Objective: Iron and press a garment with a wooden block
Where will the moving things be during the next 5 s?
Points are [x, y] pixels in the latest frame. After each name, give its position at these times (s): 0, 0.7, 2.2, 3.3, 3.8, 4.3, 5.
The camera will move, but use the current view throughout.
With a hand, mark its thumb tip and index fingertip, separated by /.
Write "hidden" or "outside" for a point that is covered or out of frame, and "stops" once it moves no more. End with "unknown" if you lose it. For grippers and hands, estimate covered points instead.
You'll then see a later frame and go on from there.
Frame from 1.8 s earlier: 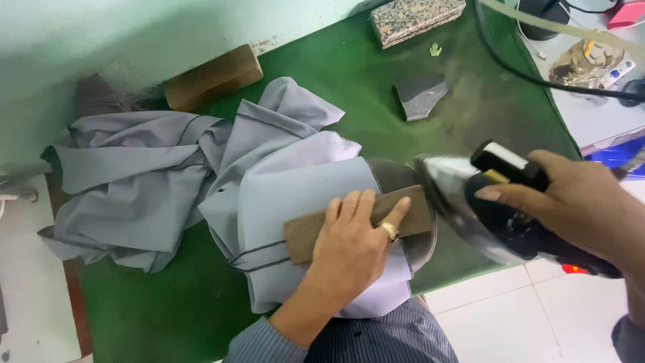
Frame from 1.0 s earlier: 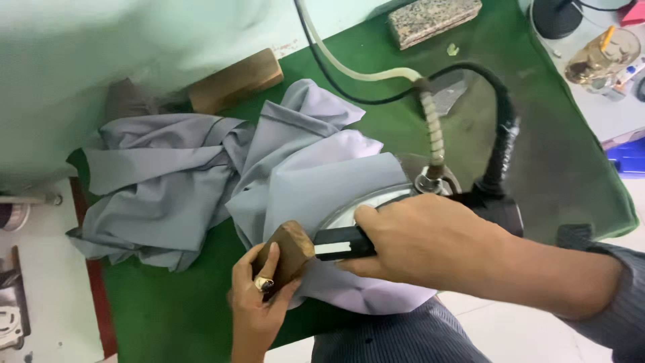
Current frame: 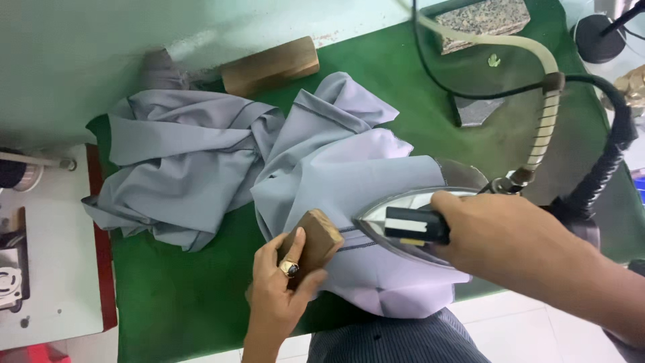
steam iron with black handle: [459, 227] [501, 223] [497, 44] [483, 62] stops
dark wooden pressing block: [304, 250] [335, 240] [452, 200] [181, 266] stops
light grey garment: [317, 192] [317, 192] [317, 192] [328, 213] [324, 241] [326, 241] [323, 246]
left hand: [319, 277]/[300, 236] [377, 266]/[381, 227] [503, 194]/[499, 176] [278, 203]/[281, 192] [277, 339]/[276, 330] [300, 176]/[310, 189] [280, 232]/[272, 234]
right hand: [431, 243]/[459, 234] [492, 218]/[527, 219] outside/[503, 13] [433, 323]/[425, 298] [525, 237]/[549, 244] [515, 223]/[512, 228] [507, 204]/[499, 196]

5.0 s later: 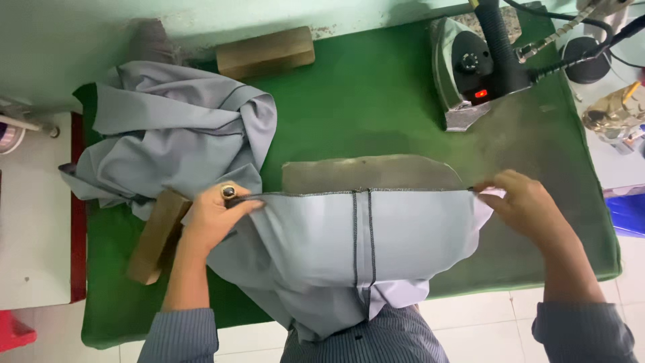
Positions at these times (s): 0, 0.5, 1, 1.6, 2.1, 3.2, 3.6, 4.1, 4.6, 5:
light grey garment: [302, 232] [300, 233] [304, 230] [299, 240] [292, 242] [288, 237] [270, 244] [274, 249] [284, 240] [283, 235]
left hand: [258, 209]/[250, 210] [288, 203]/[283, 172] [299, 211]/[288, 202] [312, 210]/[309, 214] [247, 232]/[254, 221] [378, 278]/[369, 223] [362, 276]/[352, 227] [231, 226]/[233, 222] [263, 226]/[262, 192] [374, 272]/[365, 217]
right hand: [482, 202]/[475, 194] [449, 212]/[455, 171] [468, 188]/[466, 176] [380, 207]/[371, 207] [389, 219]/[368, 220] [483, 231]/[481, 224] [366, 250]/[348, 218] [358, 268]/[342, 221] [357, 270]/[345, 221] [457, 209]/[457, 185]

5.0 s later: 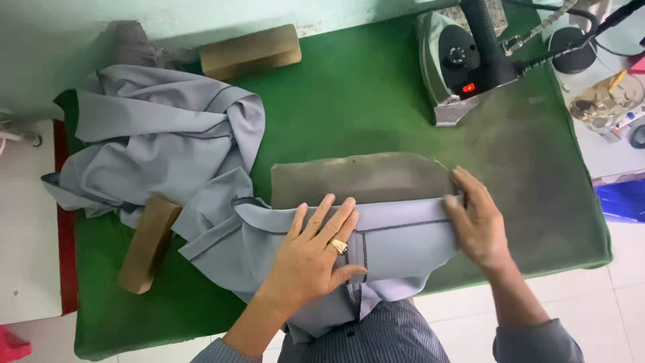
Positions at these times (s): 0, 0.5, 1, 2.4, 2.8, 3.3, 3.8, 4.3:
light grey garment: [272, 242] [270, 242] [270, 240] [280, 248] [273, 250] [274, 251] [256, 248] [256, 248]
left hand: [367, 275]/[356, 220] [368, 278]/[357, 223] [363, 282]/[352, 226] [273, 251]/[263, 211] [267, 203]/[269, 215] [249, 212]/[230, 227] [320, 236]/[321, 197] [371, 272]/[362, 224]
right hand: [448, 207]/[447, 182] [468, 209]/[465, 198] [460, 241]/[456, 210] [347, 276]/[333, 224] [344, 280]/[329, 225] [344, 281]/[328, 225] [347, 274]/[336, 221] [431, 255]/[440, 198]

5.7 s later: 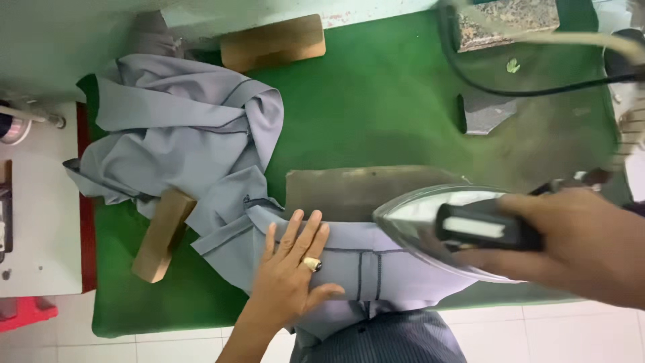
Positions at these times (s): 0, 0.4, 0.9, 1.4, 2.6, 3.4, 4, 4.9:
steam iron with black handle: [484, 232] [414, 232] [361, 235] [348, 229] [490, 237] [410, 228] [387, 223] [539, 251]
light grey garment: [262, 247] [262, 247] [262, 247] [262, 247] [262, 247] [278, 256] [273, 255] [273, 255]
left hand: [345, 295]/[326, 231] [309, 291]/[297, 232] [217, 212]/[236, 191] [141, 286]/[164, 235] [331, 252]/[314, 193] [273, 216]/[257, 238] [331, 296]/[326, 273] [388, 298]/[378, 242]
right hand: [471, 265]/[510, 252] [370, 276]/[427, 254] [285, 288]/[346, 263] [238, 295]/[295, 265] [477, 274]/[494, 252] [352, 264]/[416, 257] [316, 258]/[370, 235] [521, 251]/[564, 255]

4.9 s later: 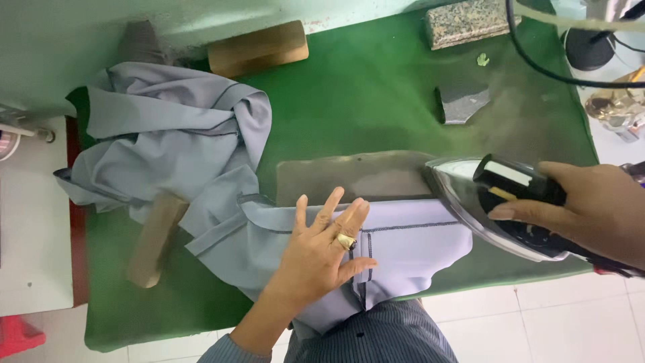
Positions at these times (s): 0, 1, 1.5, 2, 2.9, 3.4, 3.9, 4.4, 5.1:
steam iron with black handle: [514, 212] [387, 208] [501, 208] [526, 207] [465, 60] stops
dark wooden pressing block: [157, 239] [149, 219] [372, 203] [354, 205] [160, 248] [141, 265] stops
light grey garment: [272, 242] [272, 242] [272, 242] [272, 242] [272, 242] [267, 243] [291, 257] [305, 257] [291, 263]
left hand: [379, 268]/[366, 212] [165, 238]/[134, 219] [359, 262]/[362, 188] [376, 243]/[390, 201] [182, 258]/[146, 243] [238, 224]/[260, 191] [242, 236]/[227, 231] [255, 263]/[263, 238] [228, 276]/[233, 254]
right hand: [497, 211]/[537, 213] [311, 248]/[366, 228] [448, 196]/[477, 204] [525, 171]/[545, 189] outside/[471, 2] [355, 219]/[353, 201] [473, 226]/[475, 223] [469, 221]/[481, 226] [460, 234]/[485, 236]

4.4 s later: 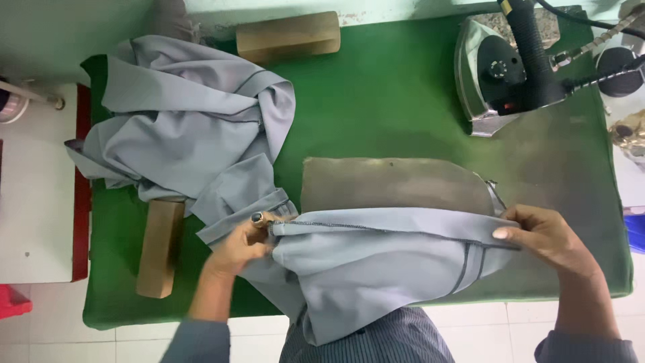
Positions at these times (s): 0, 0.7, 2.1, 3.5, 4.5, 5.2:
steam iron with black handle: [506, 74] [506, 74] [506, 74] [506, 74] [506, 74] [541, 91]
light grey garment: [328, 257] [306, 265] [217, 235] [309, 213] [311, 192] [311, 192]
left hand: [276, 258]/[285, 233] [250, 269]/[257, 247] [123, 217]/[116, 208] [388, 241]/[390, 225] [413, 257]/[411, 225] [441, 274]/[423, 233]
right hand: [496, 237]/[508, 243] [485, 249]/[512, 254] [302, 358]/[312, 340] [435, 234]/[438, 232] [444, 264]/[445, 236] [543, 52]/[576, 93]

